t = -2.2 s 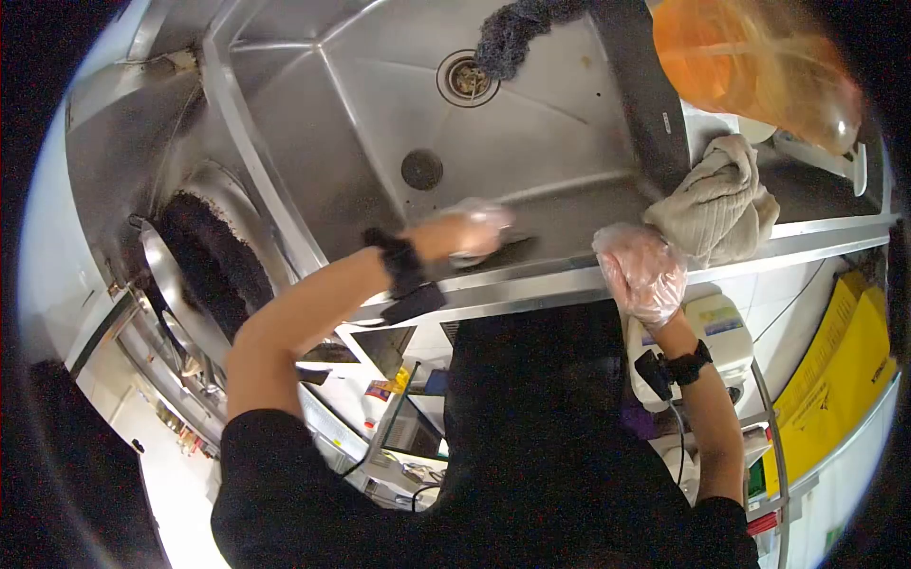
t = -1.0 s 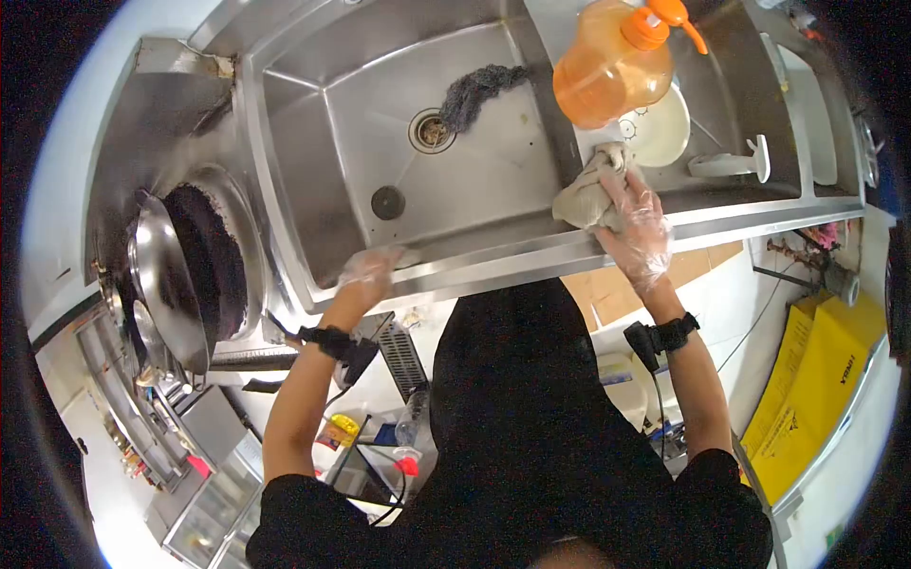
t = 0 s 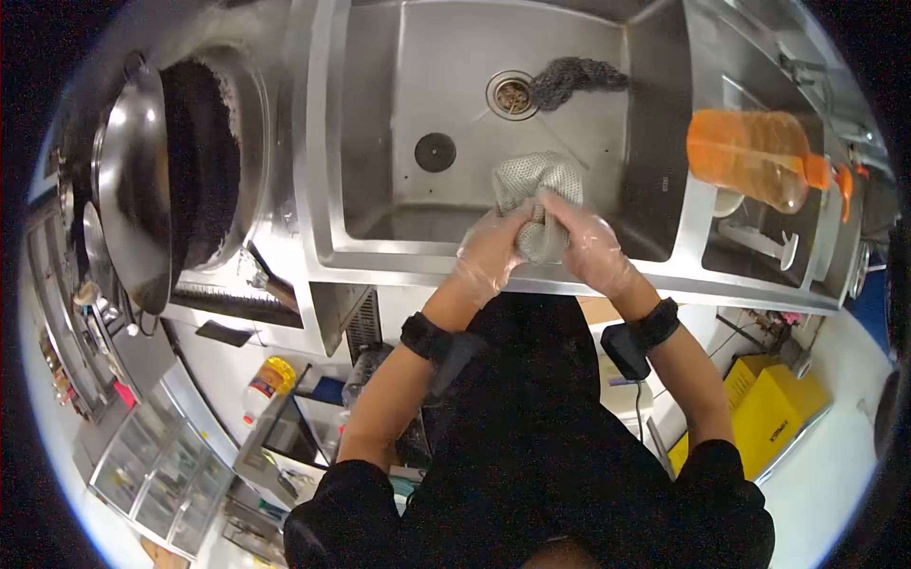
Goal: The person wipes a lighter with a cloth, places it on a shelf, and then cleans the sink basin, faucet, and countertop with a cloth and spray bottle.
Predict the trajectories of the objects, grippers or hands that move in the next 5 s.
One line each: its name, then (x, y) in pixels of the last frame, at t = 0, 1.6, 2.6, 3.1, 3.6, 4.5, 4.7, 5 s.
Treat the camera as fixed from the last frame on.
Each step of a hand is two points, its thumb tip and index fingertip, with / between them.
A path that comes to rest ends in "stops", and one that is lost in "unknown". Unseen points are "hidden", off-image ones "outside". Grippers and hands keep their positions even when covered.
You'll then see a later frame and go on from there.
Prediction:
small grey waffle cloth: (538, 196) (499, 207) (463, 208) (420, 195) (405, 177) (400, 204) (402, 200) (452, 159)
left hand: (535, 228)/(534, 211) (374, 225)/(380, 208) (363, 236)/(361, 227) stops
right hand: (544, 232)/(532, 195) (494, 205)/(491, 212) (453, 223)/(450, 210) (429, 196)/(414, 194) (410, 176)/(407, 173) (404, 207)/(392, 206) (403, 205)/(399, 203) (451, 174)/(445, 173)

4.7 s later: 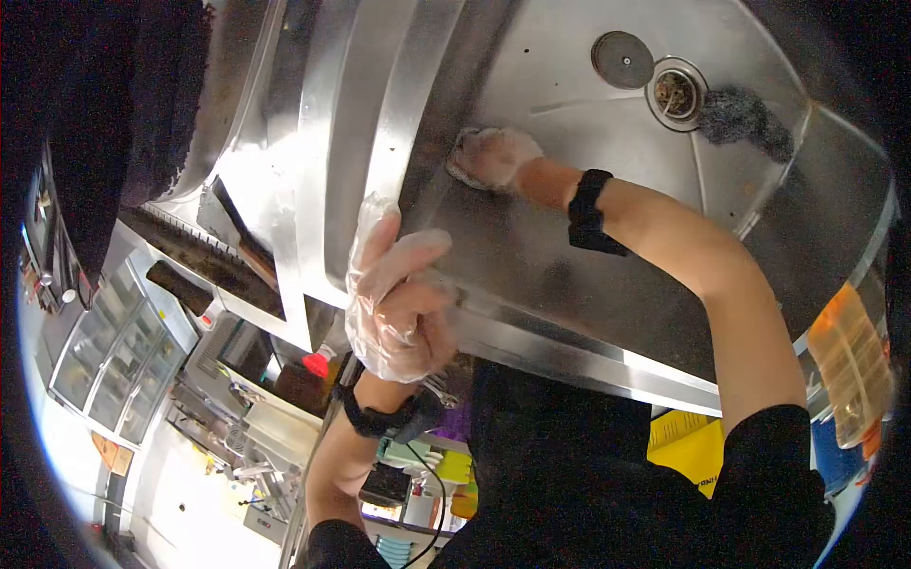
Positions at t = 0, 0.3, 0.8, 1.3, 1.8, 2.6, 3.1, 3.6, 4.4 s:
small grey waffle cloth: (470, 158) (563, 130) (710, 276) (742, 371) (698, 349) (711, 333) (700, 325) (729, 372) (704, 301)
left hand: (426, 275)/(434, 291) (432, 272)/(441, 283) (617, 335)/(616, 262) (757, 390)/(767, 357) (716, 372)/(714, 341) (707, 346)/(710, 334) (700, 344)/(697, 339) (736, 382)/(741, 365) (704, 307)/(710, 296)
right hand: (469, 167)/(462, 158) (554, 151)/(543, 142) (729, 304)/(712, 257) (723, 367)/(738, 338) (780, 401)/(791, 385) (760, 395)/(782, 385) stops

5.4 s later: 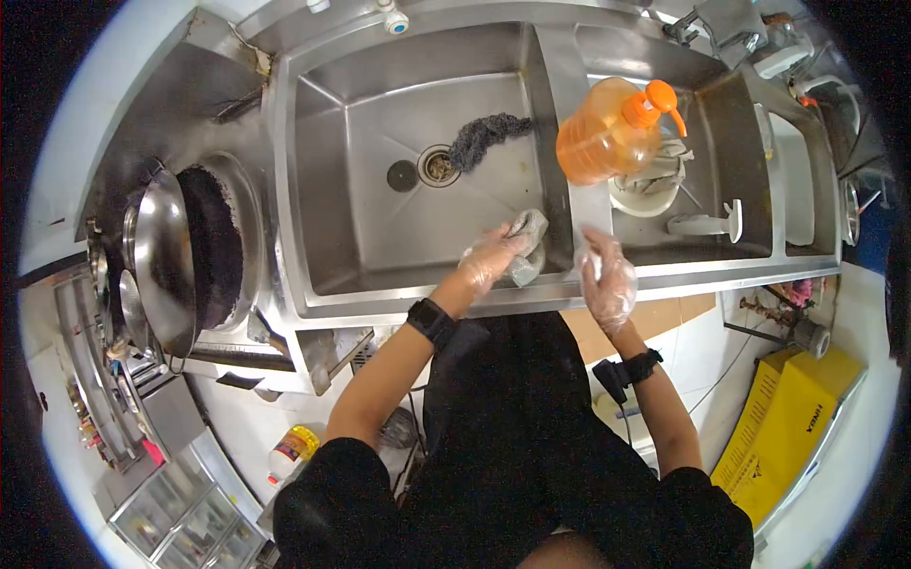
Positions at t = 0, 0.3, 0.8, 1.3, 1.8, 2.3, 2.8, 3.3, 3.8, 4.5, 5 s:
small grey waffle cloth: (528, 245) (534, 245) (541, 246) (595, 236) (599, 226) (627, 256) (690, 267) (676, 259) (758, 283) (774, 199) (773, 157)
left hand: (527, 238)/(526, 233) (533, 236)/(541, 233) (545, 238)/(545, 227) (588, 236)/(602, 225) (593, 238)/(599, 231) (624, 259)/(631, 250) (682, 272)/(695, 267) (674, 265)/(681, 254) (761, 267)/(753, 262) (736, 246)/(727, 241) (722, 256)/(711, 252)
right hand: (580, 255)/(590, 229) (542, 247)/(552, 220) (546, 249)/(547, 237) (611, 279)/(615, 266) (643, 293)/(646, 280) (708, 281)/(705, 272) (740, 311)/(739, 303) (721, 314)/(720, 299) (773, 287)/(762, 268) (775, 213)/(774, 193) (771, 172)/(773, 149)

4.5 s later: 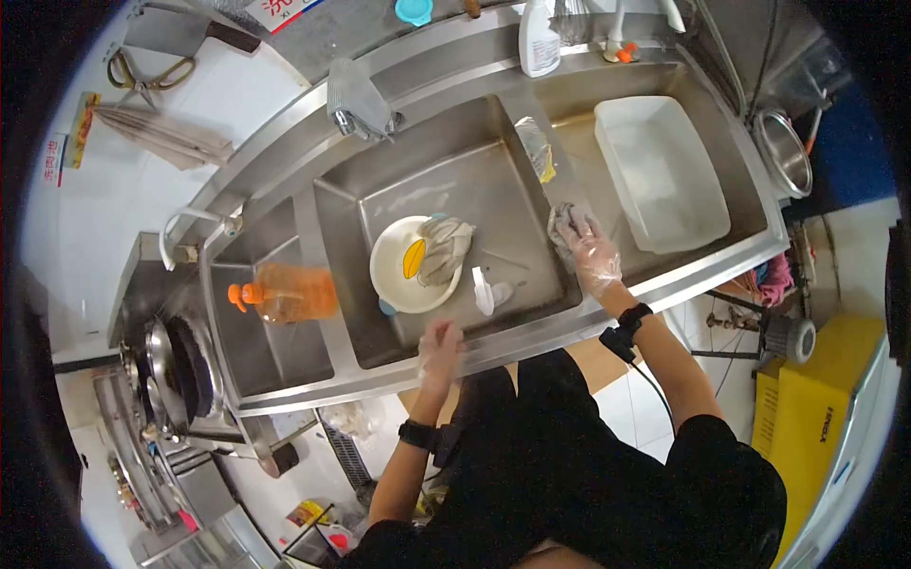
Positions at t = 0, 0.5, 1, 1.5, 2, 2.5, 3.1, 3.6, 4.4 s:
small grey waffle cloth: (568, 228) (557, 172) (570, 201) (595, 285) (566, 307) (408, 326) (376, 341) (385, 322) (356, 283)
orange pump soap bottle: (292, 293) (292, 293) (292, 293) (292, 293) (292, 293) (292, 293) (285, 287) (281, 233) (277, 246)
left hand: (457, 327)/(456, 322) (440, 342)/(438, 339) (438, 341)/(438, 337) (432, 357)/(433, 349) (375, 367)/(373, 362) (321, 352)/(306, 344) (259, 273)/(250, 265) (256, 214)/(239, 208) (333, 356)/(327, 345)
right hand: (578, 243)/(566, 220) (561, 193)/(552, 163) (582, 228)/(568, 207) (617, 303)/(594, 288) (585, 321)/(564, 312) (412, 339)/(408, 319) (368, 343)/(378, 329) (378, 323)/(388, 312) (350, 291)/(353, 287)

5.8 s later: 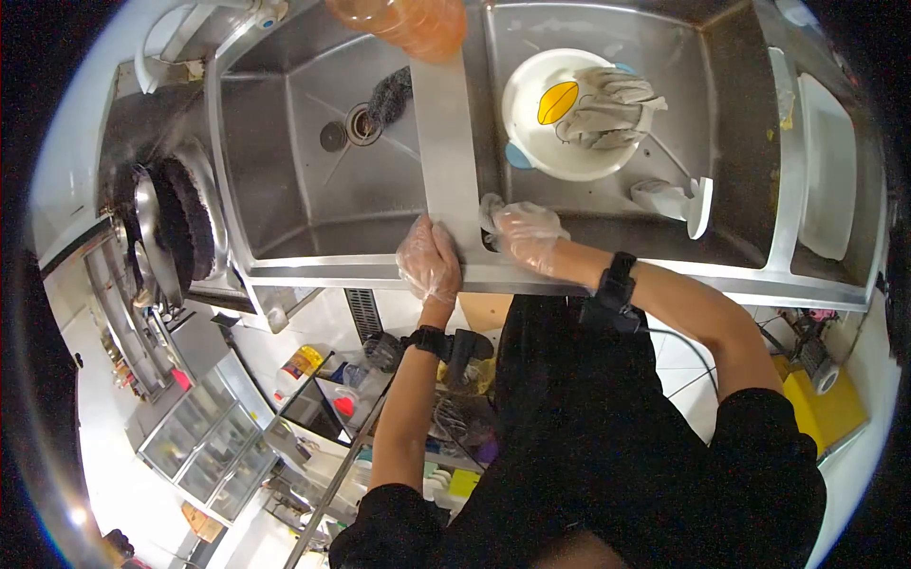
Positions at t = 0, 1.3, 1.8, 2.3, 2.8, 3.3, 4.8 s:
small grey waffle cloth: (494, 219) (497, 226) (591, 229) (573, 248) (536, 189) (517, 146) (429, 247)
beige towel: (611, 110) (611, 110) (611, 110) (611, 110) (611, 110) (599, 107) (693, 96)
white bowl with yellow duck design: (574, 115) (574, 115) (574, 115) (574, 115) (574, 115) (559, 109) (666, 73)
white spray bottle: (673, 202) (673, 202) (673, 202) (673, 202) (673, 202) (675, 203) (579, 214)
left hand: (439, 227)/(430, 215) (436, 227)/(427, 216) (449, 235)/(430, 213) (548, 247)/(573, 221) (549, 214)/(534, 188) (520, 151)/(519, 150) (430, 265)/(425, 250)
right hand: (507, 233)/(504, 227) (510, 243)/(509, 243) (589, 242)/(587, 222) (577, 257)/(575, 227) (697, 267)/(715, 251) (674, 227)/(684, 175) (518, 239)/(507, 224)

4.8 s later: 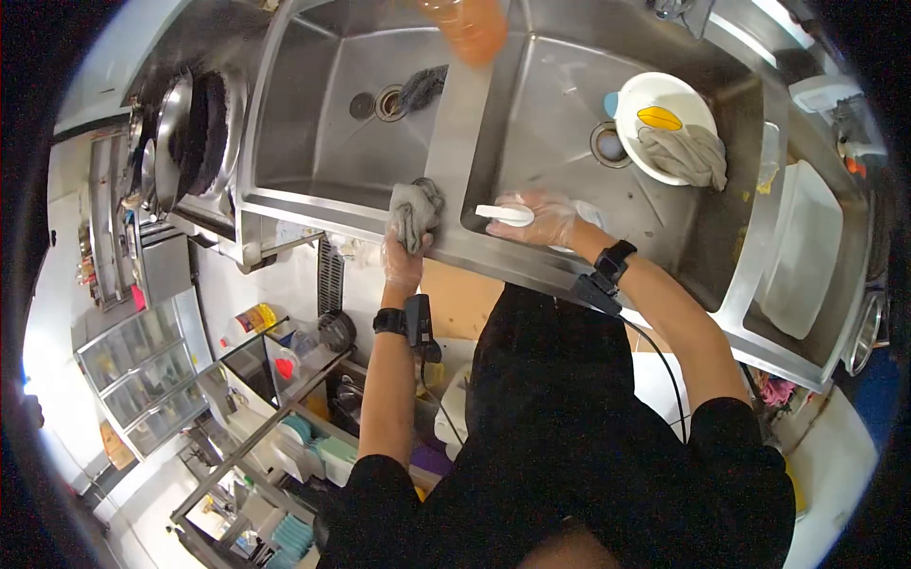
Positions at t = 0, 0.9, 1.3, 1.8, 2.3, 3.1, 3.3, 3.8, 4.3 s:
small grey waffle cloth: (414, 212) (416, 213) (414, 212) (415, 214) (397, 218) (438, 166) (447, 201) (469, 159) (480, 150)
white spray bottle: (552, 220) (555, 212) (564, 222) (566, 218) (619, 190) (682, 219) stops
left hand: (410, 227)/(411, 215) (401, 226)/(407, 209) (401, 226)/(408, 208) (395, 223)/(405, 209) (381, 229)/(395, 217) (420, 191)/(436, 160) (428, 232)/(458, 202) (475, 174)/(486, 157) (489, 166)/(487, 158)
right hand: (493, 223)/(488, 213) (495, 203)/(504, 194) (503, 231)/(515, 221) (504, 223)/(512, 214) (614, 177)/(599, 162) (686, 230)/(705, 197) (692, 238)/(719, 203) (604, 273)/(610, 241) (625, 283)/(631, 258)

